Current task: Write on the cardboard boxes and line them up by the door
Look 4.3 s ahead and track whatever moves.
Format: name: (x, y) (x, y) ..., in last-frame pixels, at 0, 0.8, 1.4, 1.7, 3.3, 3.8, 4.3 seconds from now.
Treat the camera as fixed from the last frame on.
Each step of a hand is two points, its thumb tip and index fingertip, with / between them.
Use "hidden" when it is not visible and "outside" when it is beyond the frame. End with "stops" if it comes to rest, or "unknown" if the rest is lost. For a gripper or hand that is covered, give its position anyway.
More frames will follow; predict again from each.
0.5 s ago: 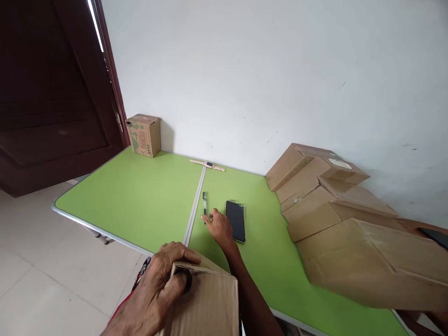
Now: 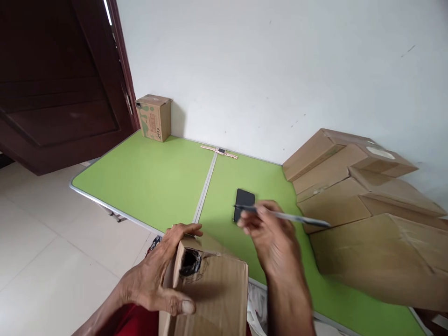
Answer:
plain cardboard box with a torn corner hole: (209, 289) (213, 302) (212, 273) (211, 270) (168, 300) (185, 297) (203, 293)
black and clear pen: (281, 216) (313, 323) (220, 188) stops
black smartphone: (244, 204) (244, 204) (244, 204) (244, 204) hidden hidden (288, 279)
left hand: (195, 318)/(199, 227) outside/(207, 241) (194, 305)/(200, 235) (191, 301)/(199, 234) (170, 292)/(186, 234) unknown
right hand: (250, 207)/(246, 212) (239, 286)/(234, 293) (211, 189)/(214, 189) (214, 194)/(218, 192) unknown

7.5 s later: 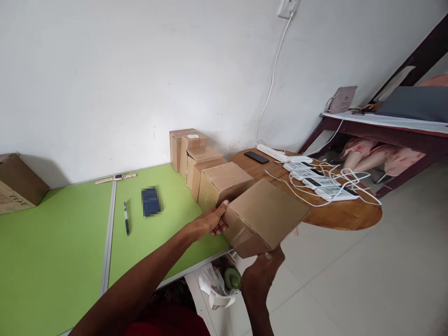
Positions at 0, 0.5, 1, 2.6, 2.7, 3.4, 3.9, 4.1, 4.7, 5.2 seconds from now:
plain cardboard box with a torn corner hole: (265, 217) (218, 215) stops
green-printed coconut cardboard box: (20, 184) (20, 184) (20, 184) hidden hidden outside (15, 309) outside outside outside
left hand: (230, 199)/(225, 228) (187, 239)/(200, 247) (25, 234)/(20, 234) unknown
right hand: (269, 254)/(274, 235) (218, 235)/(230, 220) (104, 263)/(102, 250) (94, 266)/(91, 256) (79, 241)/(82, 230) (65, 247)/(56, 252) (73, 263)/(92, 233) (51, 295)/(72, 247) (102, 238)/(91, 243) (83, 260)/(94, 271)

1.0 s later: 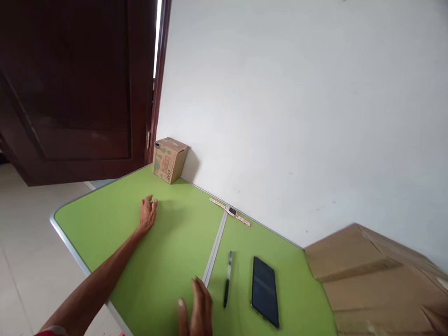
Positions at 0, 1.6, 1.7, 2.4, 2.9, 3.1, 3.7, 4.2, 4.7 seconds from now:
green-printed coconut cardboard box: (169, 160) hidden hidden (161, 300) (172, 333) outside outside outside outside
right hand: (190, 297)/(195, 278) (194, 306)/(191, 281) (201, 266)/(199, 245) (216, 298)/(194, 273) (216, 334)/(214, 271) outside/(211, 291) outside/(226, 307) outside outside/(223, 313)

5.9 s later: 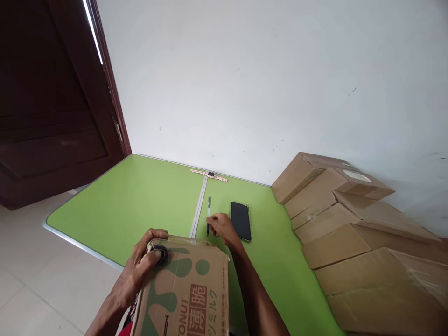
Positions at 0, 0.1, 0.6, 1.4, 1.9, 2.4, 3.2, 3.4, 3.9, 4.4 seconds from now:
green-printed coconut cardboard box: (183, 289) (183, 291) (179, 316) (186, 318) (188, 297) (187, 299) (190, 324) (168, 333) (173, 323) (178, 314)
black and clear pen: (209, 215) (228, 209) (231, 289) (262, 251) (206, 218) (211, 224) stops
black smartphone: (241, 220) (241, 220) (241, 220) (241, 220) (241, 220) (240, 219) (301, 280) (272, 303) outside outside
left hand: (159, 245)/(165, 237) (159, 251)/(165, 237) (175, 292)/(177, 237) (175, 291)/(176, 242) (166, 275)/(171, 238) (164, 265)/(169, 237) (170, 287)/(174, 236) (174, 312)/(176, 233) unknown
right hand: (208, 204)/(211, 217) (220, 203)/(219, 216) (208, 275)/(203, 268) (240, 234)/(232, 234) (201, 224)/(206, 223) (230, 225)/(249, 225) (299, 282)/(274, 258) unknown

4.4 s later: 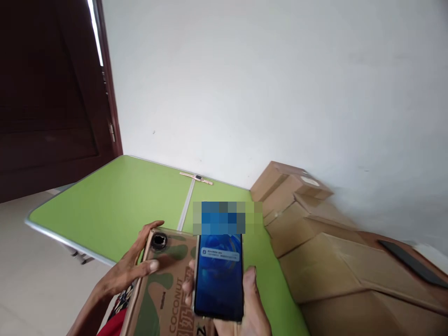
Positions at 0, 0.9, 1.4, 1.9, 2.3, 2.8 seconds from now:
green-printed coconut cardboard box: (168, 287) (163, 282) (166, 275) (129, 219) (137, 174) (143, 153)
black smartphone: (220, 261) (221, 242) (218, 239) stops
left hand: (156, 258)/(161, 224) (132, 234)/(150, 226) (125, 260)/(140, 238) (89, 200)/(116, 204) (126, 179)/(123, 179) (136, 166)/(129, 164)
right hand: (248, 265)/(203, 261) (229, 245)/(229, 257) (204, 285)/(205, 261) unknown

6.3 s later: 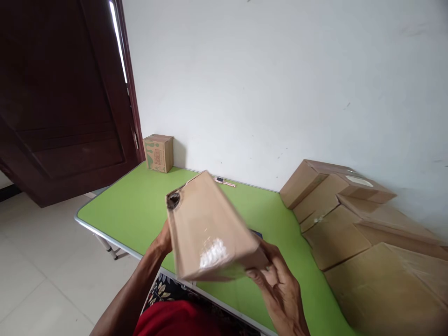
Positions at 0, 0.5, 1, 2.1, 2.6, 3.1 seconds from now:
plain cardboard box with a torn corner hole: (210, 231) (215, 246) (201, 257) (193, 294) (196, 285) (197, 292)
right hand: (247, 261)/(247, 238) (214, 280)/(224, 270) (206, 281)/(210, 252) (197, 239)/(203, 241) (211, 236)/(210, 253) (218, 217)/(225, 228)

